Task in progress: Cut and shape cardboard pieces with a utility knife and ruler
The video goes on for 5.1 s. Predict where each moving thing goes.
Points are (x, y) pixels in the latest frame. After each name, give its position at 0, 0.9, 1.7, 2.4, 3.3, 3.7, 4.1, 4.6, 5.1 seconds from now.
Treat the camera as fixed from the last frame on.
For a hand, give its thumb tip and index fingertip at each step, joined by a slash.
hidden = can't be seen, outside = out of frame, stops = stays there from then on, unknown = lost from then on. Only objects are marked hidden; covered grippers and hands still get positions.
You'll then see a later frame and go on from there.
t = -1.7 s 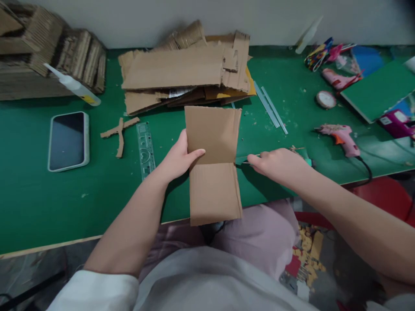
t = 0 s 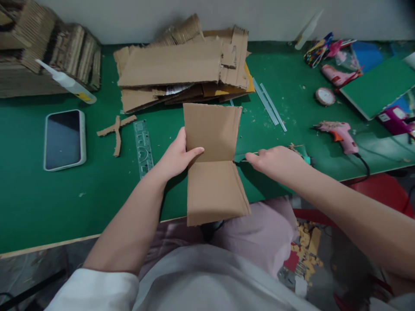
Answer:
black and green utility knife: (250, 160) (251, 159) (250, 161) (249, 161) (265, 158) (269, 182) (239, 184) (231, 189) (229, 192)
square cardboard panel: (211, 133) (211, 133) (210, 133) (211, 133) (206, 127) (211, 139) (197, 159) (194, 166) (196, 164)
square cardboard panel: (216, 192) (218, 184) (212, 192) (215, 189) (218, 186) (227, 184) (230, 173) (236, 170) (235, 171)
left hand: (203, 148)/(197, 125) (203, 149)/(197, 124) (203, 149)/(197, 125) (202, 149)/(197, 126) (201, 145)/(192, 124) (199, 161)/(192, 150) (203, 181)/(202, 170) (205, 183)/(205, 175) (206, 183)/(208, 179)
right hand: (261, 162)/(255, 161) (261, 160)/(254, 161) (259, 162)/(254, 161) (258, 164)/(253, 164) (253, 161)/(257, 157) (261, 156)/(265, 133) (231, 167)/(236, 146) (219, 167)/(215, 146) (217, 167)/(214, 147)

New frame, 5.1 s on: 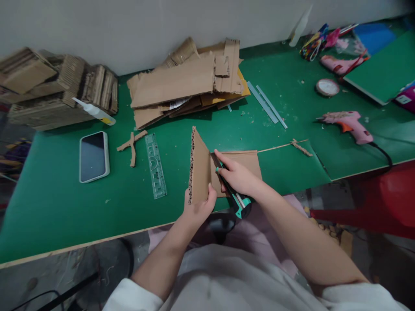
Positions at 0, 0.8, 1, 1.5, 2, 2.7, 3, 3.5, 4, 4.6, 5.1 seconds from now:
black and green utility knife: (232, 192) (228, 188) (227, 189) (228, 190) (230, 193) (234, 199) (233, 206) (236, 224) (239, 242) (254, 203) (247, 174)
square cardboard panel: (200, 168) (202, 166) (204, 167) (206, 167) (202, 167) (202, 167) (202, 166) (200, 165) (199, 166) (183, 178) (199, 187)
square cardboard panel: (237, 172) (237, 171) (238, 172) (238, 172) (238, 172) (237, 173) (238, 173) (238, 173) (237, 173) (238, 168) (221, 145)
left hand: (210, 185)/(212, 181) (211, 186)/(199, 164) (211, 187)/(199, 163) (212, 187)/(200, 163) (211, 186)/(202, 164) (211, 185)/(206, 169) (212, 185)/(210, 174) (211, 185)/(213, 184) (211, 185)/(212, 184) (210, 192)/(214, 200) (162, 183)/(135, 160)
right hand: (219, 169)/(215, 151) (217, 166)/(214, 147) (216, 165)/(213, 147) (217, 168)/(213, 149) (217, 169)/(217, 151) (218, 177)/(217, 157) (219, 182)/(219, 162) (221, 196)/(220, 173) (225, 213)/(221, 187) (245, 189)/(242, 179) (238, 174)/(228, 160)

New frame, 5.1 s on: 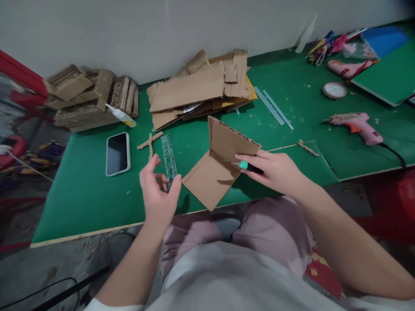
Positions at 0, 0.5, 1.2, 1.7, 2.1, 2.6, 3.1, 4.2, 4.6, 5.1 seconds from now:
black and green utility knife: (254, 169) (254, 178) (239, 169) (227, 162) (230, 161) (245, 155) (258, 150) (234, 164) (234, 164) (239, 162)
square cardboard panel: (209, 180) (212, 201) (221, 183) (221, 183) (221, 183) (220, 181) (222, 181) (220, 184) stops
square cardboard panel: (230, 143) (225, 156) (216, 148) (217, 145) (217, 145) (215, 144) (209, 140) (214, 147) (215, 149) (217, 149)
left hand: (178, 175)/(157, 154) (216, 150)/(212, 121) (211, 149)/(211, 145) (210, 149)/(211, 146) (210, 150)/(211, 146) (209, 150)/(210, 146) (206, 146)/(202, 141) (203, 160)/(204, 152) (203, 160)/(205, 152) (203, 159)/(203, 156)
right hand: (246, 168)/(237, 156) (250, 179)/(241, 169) (237, 174)/(232, 161) (227, 167)/(225, 158) (232, 165)/(230, 155) (246, 159)/(241, 149) (256, 155)/(254, 144) (215, 168)/(228, 163) (218, 169)/(229, 162) (228, 167)/(241, 161)

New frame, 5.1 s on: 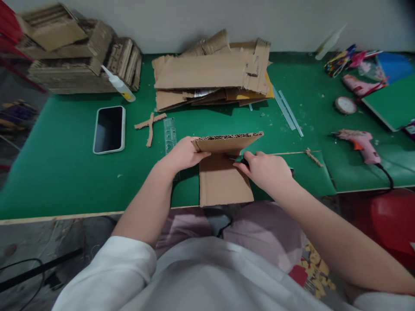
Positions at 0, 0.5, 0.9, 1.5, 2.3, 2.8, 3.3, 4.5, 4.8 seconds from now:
black and green utility knife: (248, 162) (261, 159) (275, 155) (237, 163) (251, 159) (263, 154) (281, 148) (267, 151) (280, 154)
square cardboard panel: (225, 182) (226, 180) (228, 179) (231, 180) (232, 180) (234, 178) hidden (231, 180) (230, 182)
square cardboard panel: (226, 144) (225, 141) (225, 133) (225, 133) (226, 134) (226, 135) hidden (227, 137) (229, 142)
left hand: (211, 153)/(209, 149) (211, 152)/(211, 144) (214, 149)/(213, 136) (215, 151)/(215, 138) (216, 152)/(215, 137) (215, 151)/(214, 142) unknown
right hand: (236, 164)/(248, 160) (250, 162)/(263, 160) (264, 159)/(278, 159) (226, 167)/(240, 161) (238, 162)/(253, 159) (252, 157)/(266, 156) (269, 150)/(283, 152) (259, 154)/(273, 151) (269, 156)/(283, 156)

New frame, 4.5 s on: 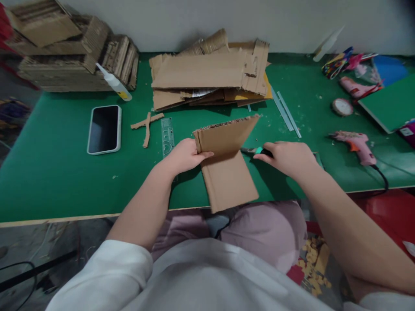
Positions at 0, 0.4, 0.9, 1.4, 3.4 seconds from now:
black and green utility knife: (266, 152) (278, 155) (241, 165) stops
right hand: (258, 155)/(272, 152) (268, 158)/(282, 157) (231, 170)/(244, 164) (227, 167)/(243, 164) (226, 172)/(240, 163)

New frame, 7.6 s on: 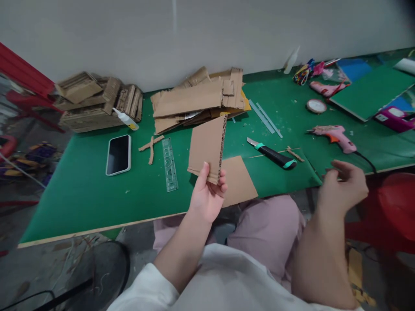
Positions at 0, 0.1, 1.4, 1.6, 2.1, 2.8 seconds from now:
square cardboard panel: (237, 181) (237, 181) (237, 181) (223, 185) (232, 169) (231, 176)
square cardboard panel: (207, 149) (210, 149) (227, 180) (225, 180) (233, 170) (231, 178)
left hand: (208, 163)/(216, 166) (208, 162)/(215, 168) (191, 184)/(193, 165) (205, 186)/(196, 171) (220, 177)/(212, 163) (218, 178)/(218, 163)
right hand: (332, 171)/(333, 160) (340, 176)/(340, 164) (253, 182)/(250, 175) (246, 183)/(243, 177) (251, 179)/(253, 164) (257, 161)/(248, 168)

